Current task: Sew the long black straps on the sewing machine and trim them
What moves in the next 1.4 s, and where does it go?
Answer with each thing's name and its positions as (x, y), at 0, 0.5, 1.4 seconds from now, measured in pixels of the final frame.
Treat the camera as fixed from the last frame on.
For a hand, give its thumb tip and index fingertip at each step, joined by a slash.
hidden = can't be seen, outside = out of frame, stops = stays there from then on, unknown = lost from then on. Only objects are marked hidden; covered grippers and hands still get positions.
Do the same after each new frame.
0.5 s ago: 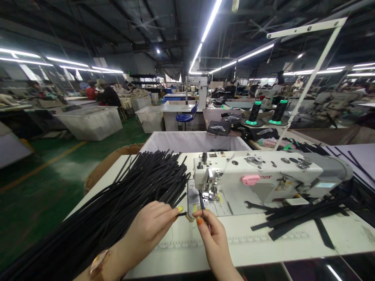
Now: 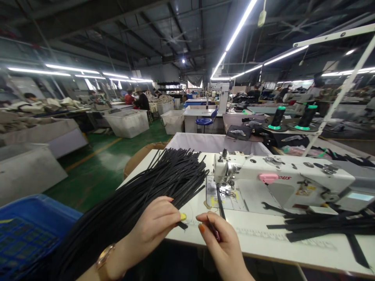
small thread snips: (211, 227) (195, 247) (196, 247)
long black strap: (182, 225) (172, 246) (174, 248)
left hand: (174, 221)/(184, 221) (163, 244)/(172, 245) (164, 244)/(173, 244)
right hand: (201, 225)/(197, 220) (180, 247)/(176, 246) (185, 245)/(187, 260)

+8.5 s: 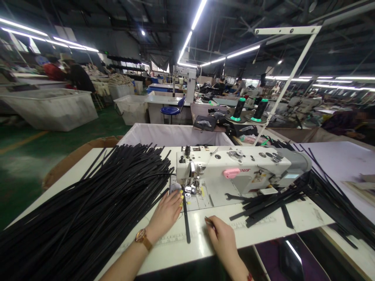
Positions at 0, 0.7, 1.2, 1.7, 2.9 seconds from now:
long black strap: (186, 219) hidden hidden hidden (180, 189)
left hand: (181, 206)/(185, 198) (180, 206)/(185, 198) (180, 204)/(184, 196) (179, 198)/(183, 194) (176, 191)/(177, 192)

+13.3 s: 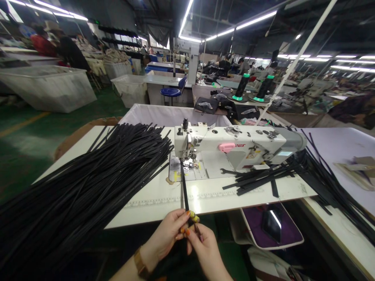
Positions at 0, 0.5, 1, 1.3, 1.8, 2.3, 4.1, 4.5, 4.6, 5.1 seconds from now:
small thread snips: (197, 230) (209, 243) (198, 230) (198, 229) (203, 220) (194, 221) hidden hidden hidden hidden
long black strap: (185, 195) (181, 200) (181, 198) (186, 197) (192, 193) (188, 192) (184, 197) (184, 198) (182, 195) (182, 182)
left hand: (192, 212)/(192, 222) (186, 226)/(187, 229) (173, 225)/(178, 229) (184, 223)/(186, 228) (195, 214)/(195, 213) (189, 218)/(193, 214) (176, 181)/(179, 173) (179, 178)/(182, 170) stops
right hand: (187, 228)/(186, 240) (203, 243)/(202, 244) (198, 234)/(197, 230) (199, 234)/(198, 228) (205, 227)/(204, 219) (195, 222)/(190, 220) (201, 223)/(194, 220) (214, 224)/(209, 226) (232, 215)/(226, 214) (261, 185)/(255, 182)

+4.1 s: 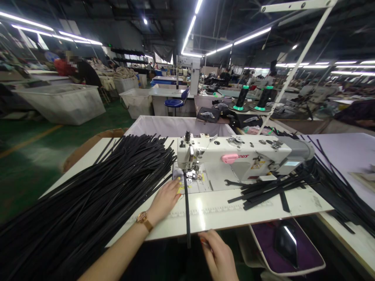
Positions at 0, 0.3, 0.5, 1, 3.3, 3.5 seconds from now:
long black strap: (187, 212) (187, 212) (185, 209) (186, 195) hidden hidden
long black strap: hidden hidden hidden hidden (184, 217) (187, 196)
left hand: (179, 194)/(182, 185) (182, 190)/(185, 182) (182, 192)/(184, 183) (182, 191)/(184, 182) (181, 187)/(185, 179) (179, 185)/(182, 179)
right hand: (206, 243)/(198, 239) (219, 244)/(214, 246) (239, 233)/(233, 232) (269, 198)/(262, 195) (191, 227)/(188, 214) (190, 206)/(187, 196)

